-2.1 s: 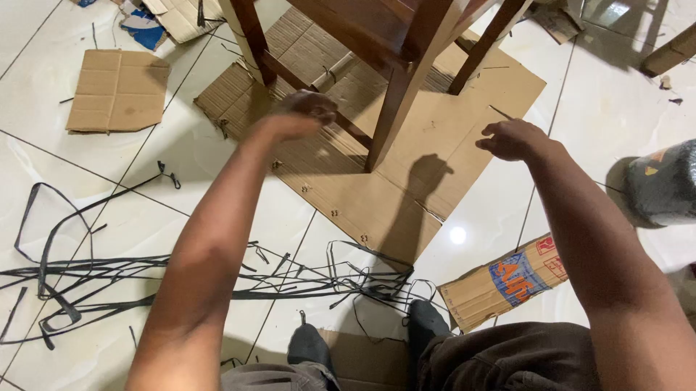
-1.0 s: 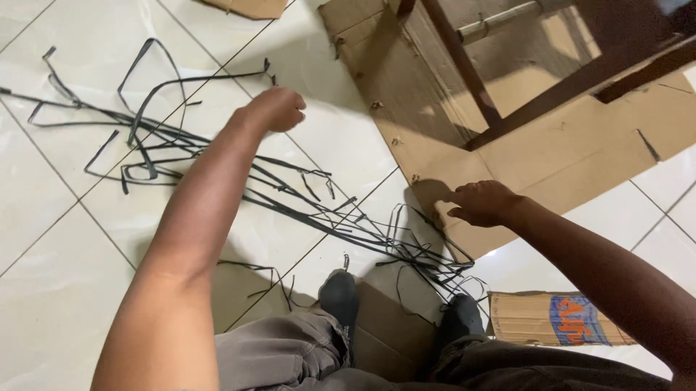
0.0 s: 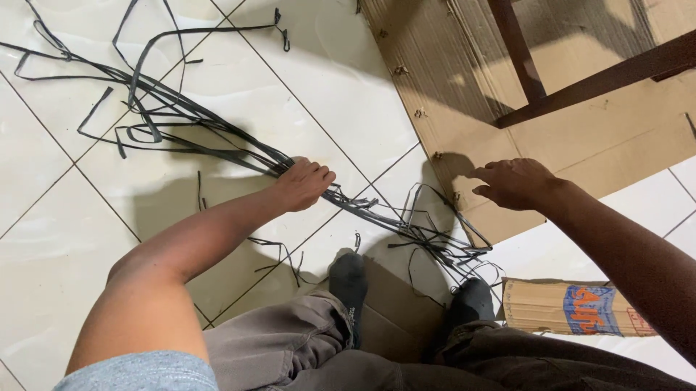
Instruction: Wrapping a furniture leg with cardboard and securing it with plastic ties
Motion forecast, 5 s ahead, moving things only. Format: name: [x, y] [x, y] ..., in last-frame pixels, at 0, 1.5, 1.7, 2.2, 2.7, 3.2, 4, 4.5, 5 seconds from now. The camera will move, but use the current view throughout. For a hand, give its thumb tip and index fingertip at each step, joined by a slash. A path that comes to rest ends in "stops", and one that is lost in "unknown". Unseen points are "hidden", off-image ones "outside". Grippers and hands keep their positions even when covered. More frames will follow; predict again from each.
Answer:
bundle of black plastic strips: [245, 154] [252, 100] [254, 99] [262, 94] stops
short black plastic tie: hidden hidden hidden [457, 161] [466, 167] [478, 158] stops
left hand: [318, 188]/[324, 176] [399, 173]/[407, 167] [411, 176]/[420, 172] [441, 160]/[439, 173] [440, 151]/[432, 162] [471, 125]/[465, 114] [469, 163]/[473, 162] stops
right hand: [478, 190]/[476, 177] [445, 254]/[439, 252] [442, 257]/[434, 253] [466, 178]/[462, 177] [490, 187]/[486, 188] [482, 189]/[484, 191] [481, 170]/[479, 178] [482, 171]/[478, 179] [487, 165]/[483, 162]

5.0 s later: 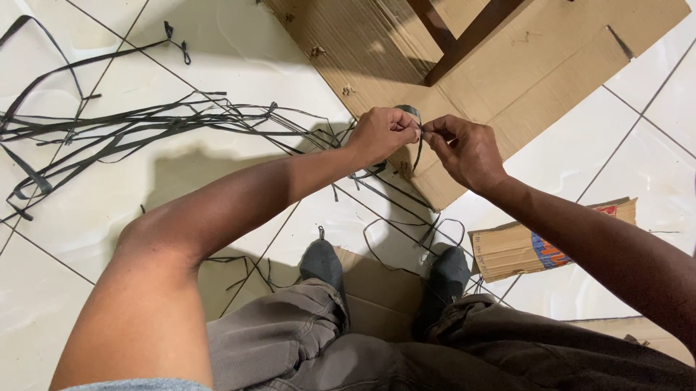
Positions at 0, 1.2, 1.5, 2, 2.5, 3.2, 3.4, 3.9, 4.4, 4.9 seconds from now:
short black plastic tie: [420, 128] [421, 127] [421, 126] [421, 127] [421, 128] [422, 125] [422, 126] [449, 133] [491, 162] [486, 173]
split black plastic strip: hidden hidden hidden hidden hidden hidden hidden [408, 98] [384, 103] [373, 109]
left hand: [416, 135]/[417, 135] [416, 137]/[415, 138] [413, 136]/[414, 137] [412, 132]/[414, 135] [414, 134]/[410, 139] [417, 129]/[414, 134] [416, 129]/[413, 135] [401, 99]/[403, 102] [363, 96]/[361, 100] [353, 114]/[356, 122]
right hand: [433, 135]/[429, 134] [427, 136]/[425, 138] [427, 138]/[426, 141] [428, 138]/[425, 140] [428, 139]/[424, 141] [427, 139]/[425, 144] [428, 140]/[425, 142] [464, 150]/[465, 151] [513, 174]/[518, 178] [493, 180]/[502, 184]

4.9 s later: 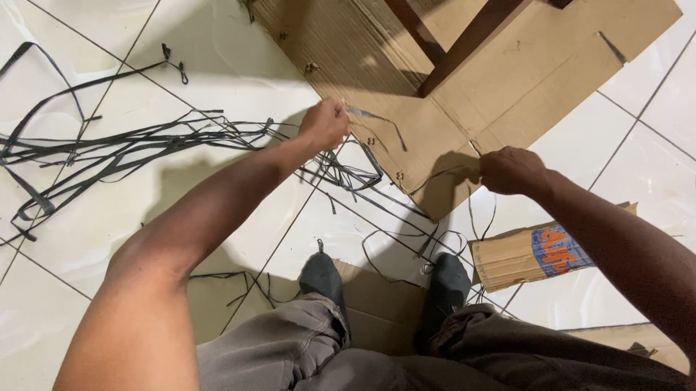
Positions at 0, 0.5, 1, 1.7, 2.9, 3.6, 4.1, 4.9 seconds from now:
cardboard piece with blue and orange logo: [550, 249] [550, 249] [550, 249] [607, 261] outside [686, 98] outside outside
short black plastic tie: [478, 172] [464, 158] [471, 166] stops
split black plastic strip: [364, 113] [379, 144] [379, 151] hidden hidden hidden hidden hidden
left hand: [345, 119]/[348, 126] [350, 150]/[353, 145] [349, 166]/[351, 159] [421, 161]/[422, 160] [575, 102]/[574, 14] [463, 45]/[463, 45] [519, 33]/outside [524, 30]/[529, 25]
right hand: [485, 178]/[494, 182] [472, 167]/[469, 163] [493, 173]/[489, 167] [545, 277]/[534, 224] [556, 79]/[594, 33] [503, 74]/[560, 15] [500, 36]/outside [458, 128]/[463, 120]

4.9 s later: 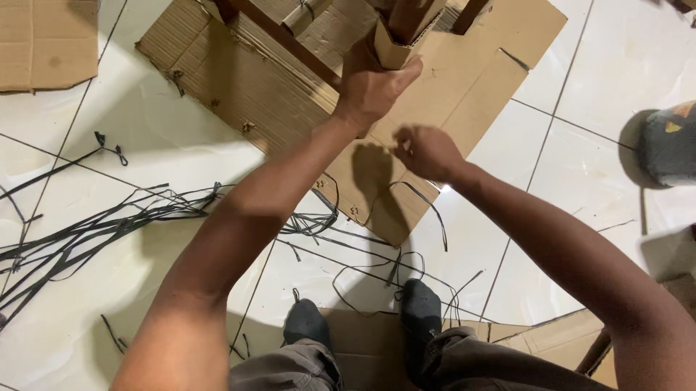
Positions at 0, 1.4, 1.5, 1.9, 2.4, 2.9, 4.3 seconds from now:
cardboard piece with blue and orange logo: [394, 60] [410, 56] [408, 52] [407, 55] [415, 63] stops
short black plastic tie: [415, 190] [487, 123] [481, 111] [469, 122] [461, 120] [448, 119] [439, 130]
left hand: [416, 60]/[419, 56] [431, 53]/[429, 50] [423, 56]/[430, 46] [431, 57]/[426, 21] [434, 63]/outside [425, 69]/outside [369, 60]/[373, 55]
right hand: [395, 150]/[398, 142] [471, 63]/[475, 72] [470, 45]/[469, 48] [446, 51]/[449, 28] [392, 63]/[425, 7] [399, 58]/[431, 1] [403, 55]/outside

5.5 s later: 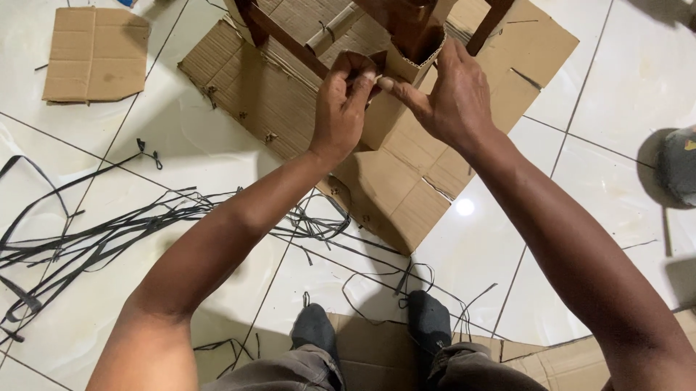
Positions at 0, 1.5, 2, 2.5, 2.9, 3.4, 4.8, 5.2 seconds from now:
short black plastic tie: [377, 78] [373, 86] [375, 93] [383, 96] stops
left hand: [370, 77]/[375, 75] [363, 96]/[366, 93] [372, 104]/[373, 102] [380, 102]/[383, 107] [385, 113]/[389, 111] [379, 114]/[382, 109] [371, 101]/[376, 97] [367, 95]/[367, 106]
right hand: [383, 82]/[423, 35] [389, 84]/[414, 46] [415, 93]/[416, 66] [389, 127]/[385, 120] [378, 149]/[373, 150] [403, 90]/[400, 87] [387, 104]/[387, 110] [387, 126]/[394, 132]

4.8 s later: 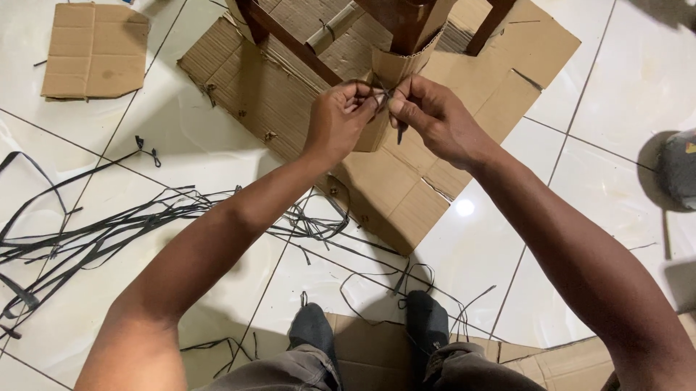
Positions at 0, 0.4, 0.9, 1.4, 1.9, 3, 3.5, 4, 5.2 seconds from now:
short black plastic tie: [388, 96] [389, 97] [400, 87] [392, 81] [389, 84] [390, 100] [386, 89] [386, 90] [391, 85]
left hand: [376, 100]/[381, 96] [372, 94]/[372, 105] [372, 93]/[370, 88] [364, 84]/[364, 89] [359, 80]/[346, 77] [383, 99]/[380, 99] [380, 96]/[381, 84] [380, 95]/[381, 89] [363, 84]/[364, 85]
right hand: [392, 103]/[392, 109] [392, 125]/[399, 131] [419, 102]/[427, 108] [421, 94]/[408, 88] [418, 96]/[407, 97] [392, 104]/[400, 108] [396, 95]/[404, 98] [399, 93]/[397, 88] [408, 91]/[416, 97]

